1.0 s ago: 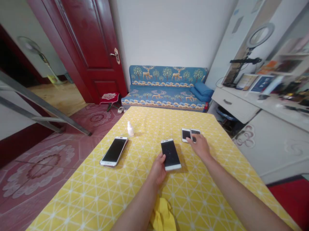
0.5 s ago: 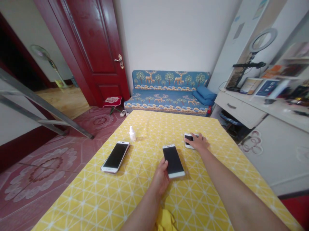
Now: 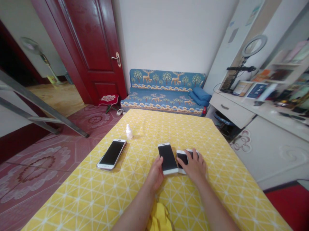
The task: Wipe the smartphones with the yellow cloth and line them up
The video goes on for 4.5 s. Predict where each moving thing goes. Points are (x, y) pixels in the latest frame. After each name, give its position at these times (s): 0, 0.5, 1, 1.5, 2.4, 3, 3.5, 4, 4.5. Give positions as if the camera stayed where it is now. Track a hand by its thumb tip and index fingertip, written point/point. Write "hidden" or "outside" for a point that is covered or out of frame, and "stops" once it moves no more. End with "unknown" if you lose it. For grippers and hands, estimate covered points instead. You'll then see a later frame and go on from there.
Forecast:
small white iPhone: (182, 160) (184, 169) (184, 169) (182, 169) (180, 167) (178, 167) (170, 158) (165, 159) (171, 161)
medium white smartphone with grey screen: (193, 158) (207, 169) (197, 167) (170, 162) (165, 158) (164, 157) (161, 157) hidden hidden
left hand: (164, 157)/(167, 154) (164, 157)/(167, 155) (166, 158)/(170, 155) (172, 165)/(171, 156) (166, 159)/(165, 155) (165, 159)/(165, 154) (163, 157)/(166, 156) (165, 159)/(165, 156) (170, 165)/(165, 151)
right hand: (180, 158)/(185, 150) (206, 173)/(215, 167) (199, 161)/(199, 162) (182, 155)/(182, 152) (178, 173)/(185, 168) (180, 169)/(182, 170) (174, 161)/(176, 162) (169, 164)/(173, 161) (168, 165)/(173, 155)

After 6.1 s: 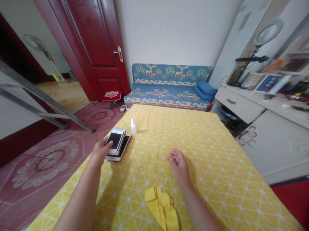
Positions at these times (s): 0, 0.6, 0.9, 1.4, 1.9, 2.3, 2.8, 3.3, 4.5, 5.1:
large white smartphone with black screen: (117, 148) hidden hidden hidden hidden hidden (133, 145) (128, 149) hidden hidden
small white iPhone: (114, 141) (140, 151) (141, 149) (140, 148) (133, 148) (130, 146) (129, 148) (139, 153) (169, 156) (175, 162)
large white smartphone with rounded corners: (124, 145) (124, 145) (124, 145) (124, 145) (117, 146) stops
yellow cloth: (162, 207) (162, 207) (162, 207) (162, 207) (162, 207) (162, 207) (162, 207) (163, 209) (173, 157) (183, 151)
left hand: (115, 141)/(113, 137) (140, 150)/(138, 145) (148, 153)/(145, 143) (145, 152)/(141, 139) (138, 151)/(127, 140) (134, 150)/(125, 138) (138, 158)/(130, 146) (138, 160)/(142, 153) (166, 157)/(171, 155) (171, 161)/(177, 156)
right hand: (171, 157)/(173, 149) (171, 158)/(171, 152) (171, 158)/(171, 152) (171, 158)/(170, 152) (171, 159)/(170, 154) (171, 159)/(170, 154) (171, 159)/(169, 154) (155, 203)/(156, 187) (172, 160)/(170, 157) (182, 156)/(178, 155)

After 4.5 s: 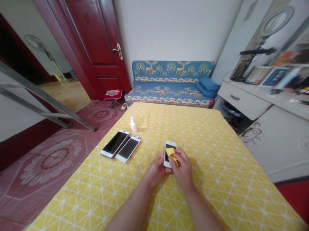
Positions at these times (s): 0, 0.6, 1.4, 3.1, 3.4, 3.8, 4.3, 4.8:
small white iPhone: (169, 154) (175, 160) (176, 165) (169, 159) (171, 162) (174, 166) (161, 153) (153, 147)
yellow cloth: (172, 155) (183, 149) (180, 149) (171, 156) (175, 153) (184, 151) (162, 161) (164, 170)
left hand: (166, 155)/(171, 153) (171, 160)/(178, 154) (172, 161)/(179, 156) (168, 159)/(169, 152) unknown
right hand: (172, 159)/(170, 155) (183, 154)/(178, 153) (183, 154)/(179, 146) (176, 163)/(171, 159) (180, 160)/(176, 152) (185, 156)/(182, 154) (169, 167)/(162, 165) (166, 167)/(165, 161)

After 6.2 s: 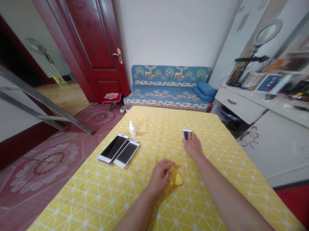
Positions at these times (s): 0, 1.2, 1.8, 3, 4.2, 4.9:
medium white smartphone with grey screen: (127, 154) (131, 149) (141, 154) (166, 165) (167, 162) (157, 157)
yellow cloth: (174, 178) (166, 182) (167, 183) (194, 160) (170, 150) (159, 159)
left hand: (173, 168)/(177, 164) (134, 153)/(129, 144) (141, 158)/(135, 148) (167, 165)/(166, 158) (163, 161)/(168, 154) (154, 157)/(162, 152)
right hand: (185, 138)/(190, 133) (165, 176)/(165, 172) (167, 175)/(168, 175) (197, 158)/(198, 158) (172, 164)/(171, 151) (164, 172)/(158, 161)

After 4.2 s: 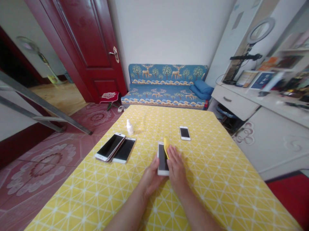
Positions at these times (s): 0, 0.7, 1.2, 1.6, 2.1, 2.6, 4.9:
medium white smartphone with grey screen: (163, 158) (154, 154) (152, 152) (152, 152) (163, 162) (160, 167) (160, 163)
yellow cloth: (167, 147) (156, 155) (155, 156) (160, 155) (172, 146) (173, 160) (167, 161)
left hand: (159, 158)/(164, 151) (151, 154)/(159, 149) (150, 154)/(154, 147) (150, 153)/(151, 145) (161, 159)/(164, 154) (161, 160)/(170, 167) (156, 157)/(166, 162)
right hand: (169, 160)/(167, 148) (161, 168)/(155, 157) (160, 169)/(153, 161) (165, 165)/(158, 157) (175, 160)/(173, 149) (177, 159)/(173, 150) (170, 159)/(167, 150)

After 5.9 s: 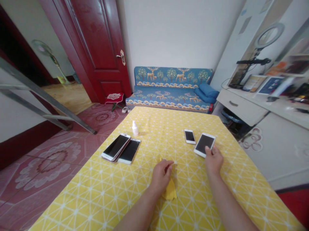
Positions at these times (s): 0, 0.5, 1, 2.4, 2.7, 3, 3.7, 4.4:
large white smartphone with black screen: (129, 151) (129, 151) (129, 151) (150, 155) (152, 154) (154, 150) (154, 149) (158, 153)
medium white smartphone with grey screen: (205, 145) (201, 138) stops
yellow cloth: (169, 189) (169, 189) (168, 187) (165, 177) (164, 176) (164, 176) (178, 163) hidden
left hand: (172, 166)/(176, 164) (171, 165)/(176, 164) (163, 159)/(165, 154) (156, 162)/(147, 147) (154, 163)/(145, 146) (158, 160)/(144, 143) (149, 151)/(154, 146) (152, 152)/(164, 152)
right hand: (207, 146)/(206, 146) (205, 139)/(205, 137) (169, 173)/(172, 171) (165, 176)/(166, 177) (164, 176)/(166, 177) (165, 176)/(167, 177) (181, 160)/(181, 163) unknown

